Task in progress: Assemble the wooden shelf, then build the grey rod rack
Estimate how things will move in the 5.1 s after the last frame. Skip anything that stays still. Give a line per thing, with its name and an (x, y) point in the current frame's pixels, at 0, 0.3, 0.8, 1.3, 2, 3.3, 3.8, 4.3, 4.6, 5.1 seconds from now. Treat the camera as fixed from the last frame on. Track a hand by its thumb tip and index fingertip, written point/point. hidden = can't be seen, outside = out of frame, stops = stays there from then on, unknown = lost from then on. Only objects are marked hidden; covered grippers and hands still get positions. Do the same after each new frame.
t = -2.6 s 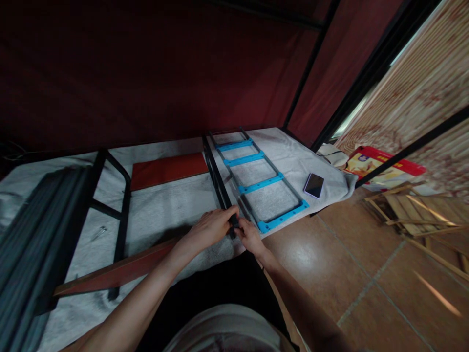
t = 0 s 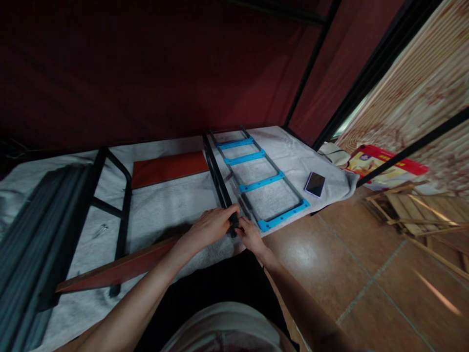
left hand: (230, 223)/(237, 221) (230, 223)/(237, 221) (230, 223)/(237, 221) (230, 223)/(238, 221) (231, 223)/(237, 221) (229, 222)/(237, 220) (230, 222)/(237, 219) (205, 270)/(224, 250) (5, 334)/(14, 315) (71, 291)/(74, 289)
right hand: (238, 229)/(231, 222) (238, 230)/(231, 222) (238, 229)/(232, 222) (237, 229)/(231, 223) (237, 229)/(231, 223) (237, 229)/(231, 224) (236, 229)/(231, 226) (240, 232)/(236, 231) stops

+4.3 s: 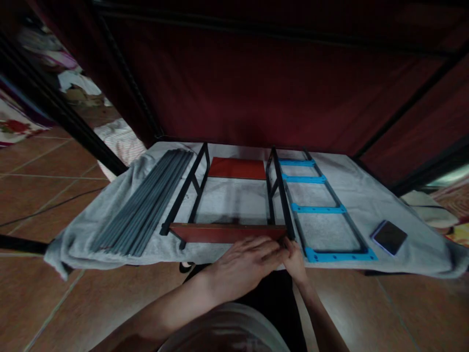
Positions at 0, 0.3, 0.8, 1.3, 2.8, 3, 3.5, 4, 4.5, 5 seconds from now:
wooden shelf with black metal side frames: (233, 202) (233, 200) (232, 200) (233, 198) (256, 202) (256, 203) (255, 203) (248, 202) stops
left hand: (266, 262)/(287, 253) (152, 236)/(156, 228) (164, 230)/(164, 229) (197, 241)/(198, 237) (281, 229)/(286, 216) (279, 227)/(280, 215) (281, 228)/(282, 226) (280, 228)/(280, 226) (281, 228)/(282, 230) (281, 227)/(280, 231)
right hand: (282, 246)/(278, 244) (282, 248)/(278, 242) (283, 246)/(279, 242) (308, 244)/(301, 238) (298, 235)/(287, 222) (297, 235)/(286, 221) (298, 225)/(293, 225) (296, 226)/(290, 223) (300, 226)/(294, 223) (299, 222)/(295, 232)

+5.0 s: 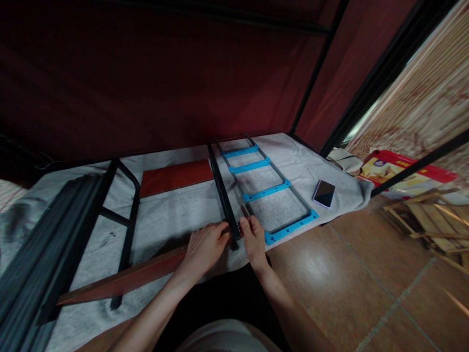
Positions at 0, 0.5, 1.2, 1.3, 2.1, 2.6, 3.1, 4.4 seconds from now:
right hand: (243, 219)/(243, 230) (243, 223)/(241, 221) (245, 221)/(242, 216) (246, 223)/(244, 218) (242, 225)/(239, 224) (242, 225)/(239, 221) (243, 225)/(240, 219) (241, 225)/(239, 223)

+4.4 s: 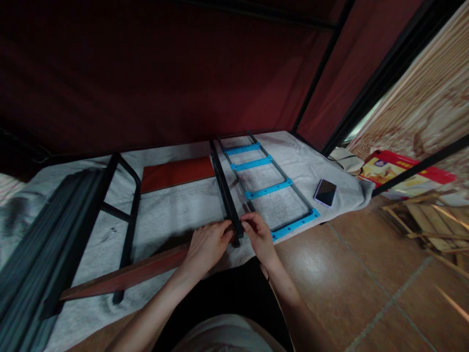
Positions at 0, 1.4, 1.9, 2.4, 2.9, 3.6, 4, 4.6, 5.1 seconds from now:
right hand: (244, 223)/(242, 220) (244, 223)/(239, 218) (243, 222)/(238, 216) (243, 221)/(236, 216) (242, 219)/(236, 213) (242, 219)/(234, 214) (242, 221)/(236, 219) (244, 222)/(241, 216) (244, 226)/(235, 224)

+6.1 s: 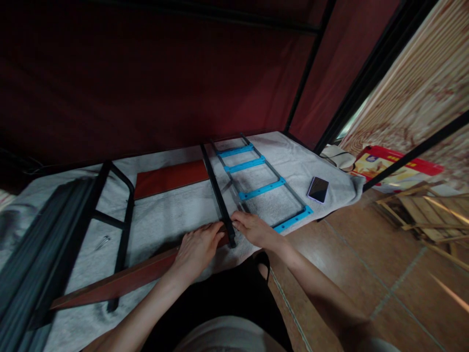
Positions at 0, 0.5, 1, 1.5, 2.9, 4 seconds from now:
left hand: (220, 233)/(224, 229) (220, 234)/(225, 227) (220, 233)/(225, 227) (220, 233)/(225, 227) (221, 231)/(232, 216) (222, 233)/(232, 217)
right hand: (233, 223)/(231, 228) (234, 226)/(229, 228) (234, 224)/(230, 225) (233, 224)/(232, 228) (236, 239)/(233, 240) unknown

